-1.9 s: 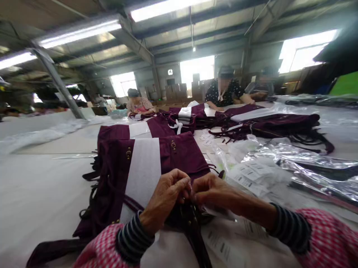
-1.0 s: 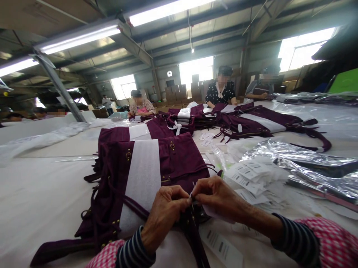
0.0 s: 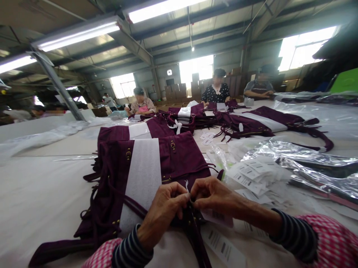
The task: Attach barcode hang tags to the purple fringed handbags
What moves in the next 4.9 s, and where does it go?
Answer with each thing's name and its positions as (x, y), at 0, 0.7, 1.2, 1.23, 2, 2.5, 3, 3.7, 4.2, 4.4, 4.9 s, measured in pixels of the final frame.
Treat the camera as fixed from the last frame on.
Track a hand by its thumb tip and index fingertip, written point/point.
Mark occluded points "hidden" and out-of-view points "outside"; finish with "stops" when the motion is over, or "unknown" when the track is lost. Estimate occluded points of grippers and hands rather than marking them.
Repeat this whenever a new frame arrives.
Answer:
white barcode hang tag with string: (217, 217) (214, 217) (214, 219) (215, 219) (220, 212) (207, 209) (214, 208) (214, 211) (212, 210) (212, 212) (209, 208)
rectangular white barcode label: (223, 247) (223, 247) (223, 247) (223, 247) (223, 247) (223, 247) (216, 225) (200, 179) (211, 191) stops
left hand: (191, 195)/(189, 200) (189, 192)/(185, 200) (191, 193)/(186, 198) (191, 192)/(186, 197) (188, 211)/(191, 204) (190, 214)/(190, 219) (193, 208)/(191, 214) (186, 205)/(185, 198) (193, 209)/(191, 206) (192, 203)/(191, 198) (198, 211)/(194, 207)
right hand: (196, 207)/(192, 201) (193, 201)/(195, 204) (196, 202)/(198, 203) (195, 202)/(198, 202) (211, 201)/(200, 199) (212, 205)/(204, 207) (229, 245)/(232, 248) (203, 169)/(199, 166) (217, 217)/(211, 208) (221, 224)/(205, 199) (222, 207)/(209, 195)

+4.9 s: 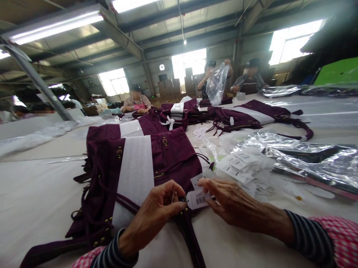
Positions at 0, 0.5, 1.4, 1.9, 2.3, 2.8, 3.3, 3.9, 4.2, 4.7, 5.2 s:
white barcode hang tag with string: (199, 199) (196, 199) (193, 201) (187, 188) (183, 193) (182, 189) (184, 195) (186, 197) stops
left hand: (188, 202)/(185, 199) (186, 187)/(185, 195) (175, 189)/(172, 181) (172, 190)/(167, 177) (177, 187)/(172, 177) (171, 192)/(160, 172) (174, 189)/(155, 173) (177, 186)/(161, 171) (179, 193)/(171, 175) (180, 194)/(178, 179) (178, 194)/(182, 183)
right hand: (212, 197)/(199, 187) (208, 202)/(202, 201) (206, 201)/(206, 210) (187, 179)/(191, 188) (183, 188)/(193, 196) (181, 184)/(180, 187) (181, 189)/(184, 195) (182, 187)/(183, 188) (180, 192)/(187, 199) (186, 187)/(187, 191) (184, 183)/(185, 188)

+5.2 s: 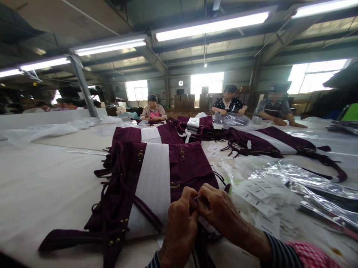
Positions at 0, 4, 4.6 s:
left hand: (195, 210)/(200, 200) (124, 149)/(122, 141) (143, 164)/(152, 147)
right hand: (201, 200)/(202, 205) (216, 139)/(217, 141) (168, 160)/(169, 162)

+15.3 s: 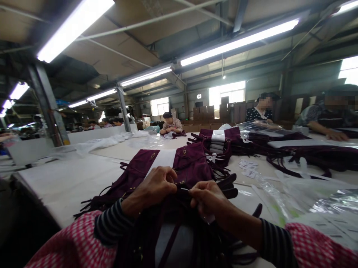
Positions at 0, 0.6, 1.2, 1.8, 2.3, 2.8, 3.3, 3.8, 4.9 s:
white barcode hang tag with string: (208, 217) (199, 218) (206, 220) (205, 219) (204, 220) (202, 217) (201, 207) (193, 194) (182, 192)
left hand: (174, 189)/(178, 182) (182, 185)/(182, 188) (180, 170)/(180, 176) (181, 171)/(180, 176) (189, 181)/(181, 172) (183, 183)/(181, 174) (183, 182)/(180, 174) (182, 180)/(177, 165) (178, 184)/(188, 166)
right hand: (190, 192)/(193, 198) (186, 193)/(186, 195) (188, 188)/(187, 187) (186, 187)/(188, 190) (185, 188)/(187, 192) (190, 188)/(193, 193) (205, 219)/(199, 203) (192, 198)/(189, 192) (192, 187)/(187, 182)

